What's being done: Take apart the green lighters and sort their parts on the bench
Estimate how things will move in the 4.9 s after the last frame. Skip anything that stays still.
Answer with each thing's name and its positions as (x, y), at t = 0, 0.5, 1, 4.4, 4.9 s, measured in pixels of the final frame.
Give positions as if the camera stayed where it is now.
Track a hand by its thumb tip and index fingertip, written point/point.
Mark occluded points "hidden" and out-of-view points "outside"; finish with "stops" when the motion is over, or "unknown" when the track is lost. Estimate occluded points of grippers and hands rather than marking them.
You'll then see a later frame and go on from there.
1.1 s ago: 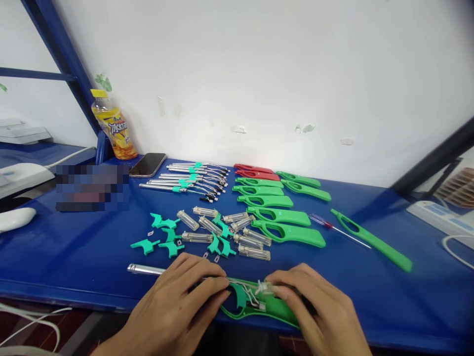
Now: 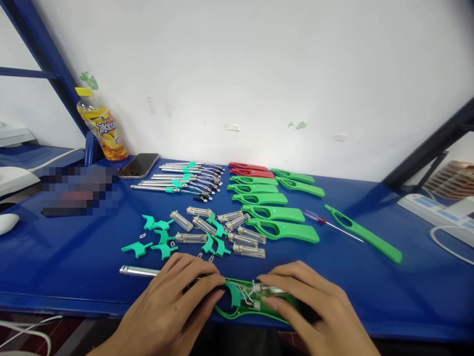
green lighter shell half: (366, 234) (366, 234) (366, 234) (250, 288) (251, 290)
left hand: (214, 284)/(228, 286) (214, 283)/(230, 285) (211, 282)/(229, 284) (188, 274)/(211, 262) (193, 274)/(215, 270)
right hand: (265, 294)/(256, 284) (276, 300)/(255, 287) (272, 307)/(251, 285) unknown

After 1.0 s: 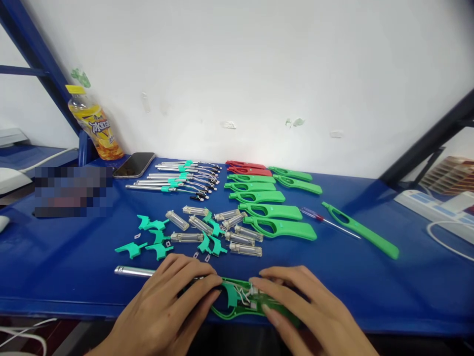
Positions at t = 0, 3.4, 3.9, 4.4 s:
green lighter shell half: (363, 230) (243, 289) stops
left hand: (206, 282)/(224, 284) (183, 275)/(206, 262) (188, 274)/(211, 270) (195, 277)/(214, 273)

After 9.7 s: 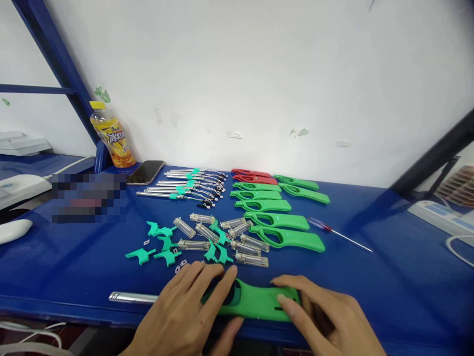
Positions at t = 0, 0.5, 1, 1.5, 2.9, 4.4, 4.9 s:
left hand: (228, 308)/(235, 268) (222, 298)/(235, 259) (213, 297)/(236, 260) (218, 253)/(240, 244) (226, 259)/(246, 268) unknown
right hand: (275, 295)/(269, 288) (276, 293)/(271, 287) (277, 291)/(271, 289) (279, 292)/(272, 289) (293, 283)/(280, 265) unknown

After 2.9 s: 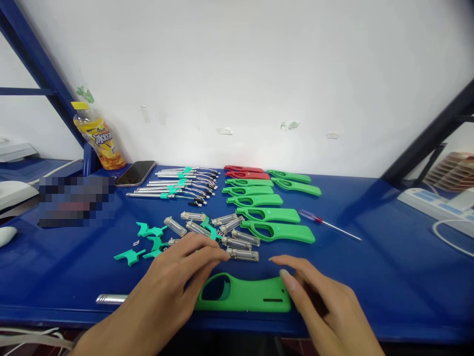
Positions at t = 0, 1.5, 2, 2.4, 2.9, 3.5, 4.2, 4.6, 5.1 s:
screwdriver with red and purple handle: (324, 223) (324, 223) (324, 223) (324, 223) (324, 223) (324, 223) (327, 224) (345, 255) (301, 261)

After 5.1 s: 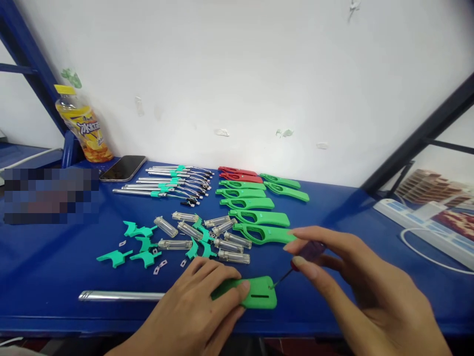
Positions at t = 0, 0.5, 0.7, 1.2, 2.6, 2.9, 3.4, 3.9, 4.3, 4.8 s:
screwdriver with red and purple handle: (295, 266) (286, 265) (286, 268) (287, 276) (290, 276) (290, 275) (295, 278) (291, 274) (322, 261) (293, 260)
left hand: (239, 296)/(253, 291) (238, 297)/(252, 291) (240, 297)/(253, 291) (243, 301)/(252, 293) (244, 296)/(255, 291) (240, 297)/(253, 291) (240, 294)/(253, 291) (239, 296)/(257, 287) (239, 294)/(262, 283) (237, 299)/(252, 291)
right hand: (299, 258)/(288, 235) (282, 258)/(275, 241) (295, 252)/(278, 241) (294, 266)/(286, 253) (302, 265)/(284, 242) (301, 265)/(292, 239) (301, 269)/(295, 256) (294, 268)/(281, 244) (327, 247)/(340, 245) (298, 261)/(302, 257)

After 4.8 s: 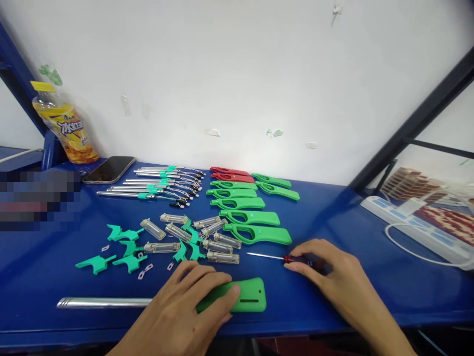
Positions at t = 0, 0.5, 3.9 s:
green lighter with long metal nozzle: (201, 296) (182, 267) (352, 234)
left hand: (222, 302)/(240, 293) (192, 285)/(228, 273) (218, 272)/(215, 281)
right hand: (287, 260)/(291, 256) (235, 293)/(233, 248) (285, 189)/(288, 185)

